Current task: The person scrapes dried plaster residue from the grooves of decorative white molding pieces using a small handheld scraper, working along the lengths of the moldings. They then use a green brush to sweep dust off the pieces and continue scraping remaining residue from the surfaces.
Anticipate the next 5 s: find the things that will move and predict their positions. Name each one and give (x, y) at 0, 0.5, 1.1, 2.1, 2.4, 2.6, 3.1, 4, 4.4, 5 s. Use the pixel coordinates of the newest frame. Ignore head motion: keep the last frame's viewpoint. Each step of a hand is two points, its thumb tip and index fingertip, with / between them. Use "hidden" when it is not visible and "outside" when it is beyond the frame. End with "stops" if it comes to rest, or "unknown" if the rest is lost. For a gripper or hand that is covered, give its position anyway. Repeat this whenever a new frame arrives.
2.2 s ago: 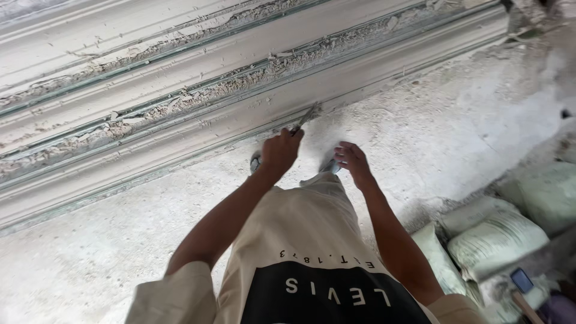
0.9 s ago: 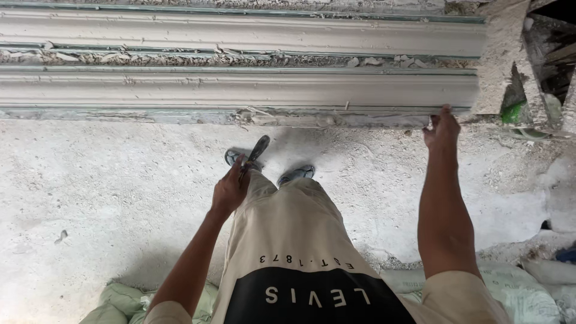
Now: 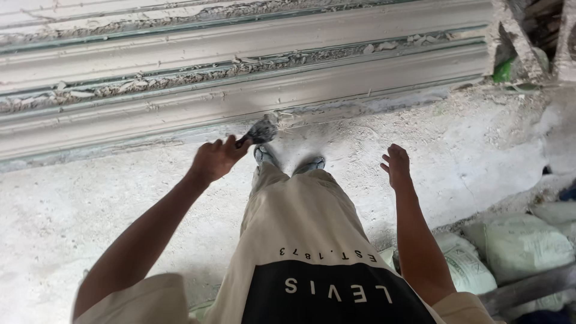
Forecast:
small handheld scraper: (255, 135) (265, 127) (355, 119) (260, 120) (267, 123) (313, 117) (330, 102) (331, 109) (328, 114) (336, 109)
left hand: (234, 150)/(242, 140) (260, 139)/(269, 130) (347, 126)/(346, 118) (249, 132)/(258, 126) (262, 136)/(268, 129) (302, 128)/(309, 120) (314, 115)/(319, 112) (317, 127)/(321, 120) (318, 131)/(323, 124) (328, 125)/(334, 118)
right hand: (387, 143)/(389, 139) (358, 155)/(358, 148) (363, 160)/(361, 154) (305, 113)/(315, 106) (328, 131)/(331, 129) (349, 134)/(348, 132) (376, 126)/(371, 125) (418, 102)/(420, 96) (419, 91)/(437, 76) (418, 96)/(436, 86)

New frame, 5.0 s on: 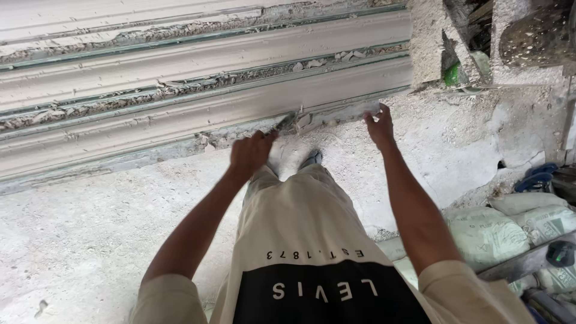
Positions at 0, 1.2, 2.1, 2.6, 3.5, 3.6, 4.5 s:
small handheld scraper: (281, 126) (348, 110) (382, 99) (386, 112) (295, 209) (293, 205) (331, 165)
left hand: (274, 143)/(279, 135) (343, 125)/(349, 117) (369, 119)/(372, 114) (376, 127)/(376, 124) (317, 207)/(301, 214) (314, 204)/(297, 209) (348, 170)/(331, 171)
right hand: (361, 109)/(379, 98) (396, 104)/(376, 103) (407, 77)/(382, 84) (409, 76)/(384, 81) (378, 26)/(381, 10) (375, 39)/(372, 36) (374, 49)/(356, 56)

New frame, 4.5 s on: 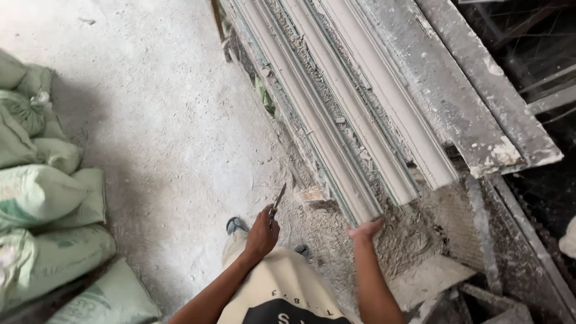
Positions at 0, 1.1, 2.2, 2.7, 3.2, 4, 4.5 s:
small handheld scraper: (276, 202) (277, 188) (176, 39) (175, 2) outside outside outside
long white plaster molding strip: (292, 90) (286, 84) outside stops
left hand: (275, 223)/(271, 205) (277, 207)/(270, 192) (180, 40)/(176, 44) outside/(171, 5) outside outside outside
right hand: (385, 216)/(373, 209) (365, 208)/(349, 203) (216, 69)/(221, 78) (172, 5)/outside outside outside outside

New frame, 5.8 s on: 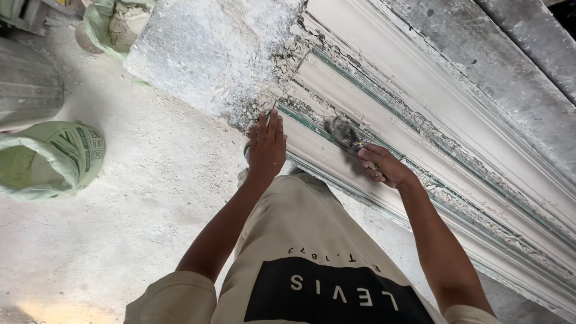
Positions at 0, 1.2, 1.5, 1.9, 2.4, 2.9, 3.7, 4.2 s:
small handheld scraper: (349, 140) (307, 119) (306, 125) (358, 164) (340, 155) (353, 166) (408, 193) (341, 162)
left hand: (285, 137)/(277, 117) (298, 139)/(297, 134) (291, 124)/(296, 119) (340, 163)/(351, 160) (321, 148)/(331, 144) (342, 168)/(348, 163) (395, 193)/(400, 186) (321, 164)/(335, 158)
right hand: (360, 151)/(358, 152) (323, 168)/(322, 151) (399, 217)/(426, 228) (396, 213)/(431, 231) (390, 212)/(424, 229) (387, 208)/(426, 225) (396, 212)/(427, 226) (411, 215)/(442, 232)

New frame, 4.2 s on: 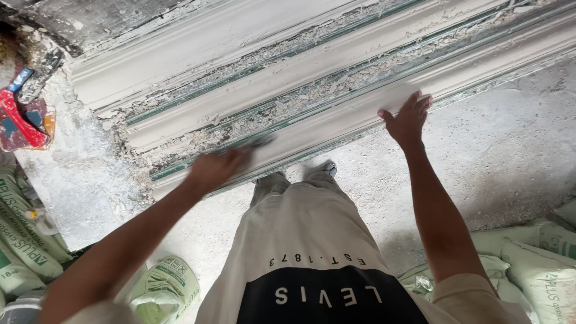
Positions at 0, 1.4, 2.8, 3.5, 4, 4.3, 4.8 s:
small handheld scraper: (255, 145) (296, 106) (357, 100) (354, 93) (537, 14) (434, 68) (506, 39)
left hand: (240, 164)/(246, 148) (294, 114)/(283, 111) (329, 117)/(349, 98) (344, 104)/(342, 93) (520, 31)/(522, 7) (405, 90)/(423, 71) (483, 56)/(492, 46)
right hand: (373, 107)/(423, 85) (384, 105)/(429, 80) (426, 92)/(480, 68) (458, 88)/(505, 67) (467, 84)/(501, 58) (521, 51)/(575, 26) (528, 50)/outside

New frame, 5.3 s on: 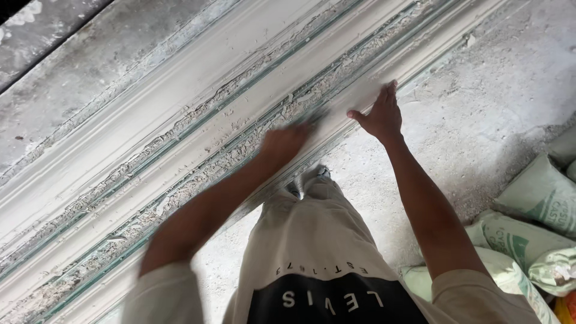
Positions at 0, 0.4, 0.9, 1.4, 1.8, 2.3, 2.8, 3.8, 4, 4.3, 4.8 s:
small handheld scraper: (311, 121) (303, 124) (398, 52) (311, 96) (339, 86) (434, 25) (327, 107) (408, 25) (400, 39) (380, 65) (405, 41)
left hand: (308, 135)/(315, 124) (279, 145)/(295, 122) (382, 71)/(376, 70) (310, 102)/(304, 97) (325, 101)/(328, 91) (417, 46)/(411, 41) (305, 125)/(316, 108) (396, 47)/(388, 47) (390, 57)/(398, 39) (362, 85)/(370, 67) (386, 61)/(393, 45)
right hand: (344, 112)/(390, 77) (344, 117)/(386, 83) (341, 126)/(365, 93) (411, 50)/(452, 10) (415, 53)/(454, 14) (417, 58)/(455, 21) (413, 69)/(449, 34) (467, 20)/outside (471, 17)/outside (468, 17)/outside (475, 10)/outside

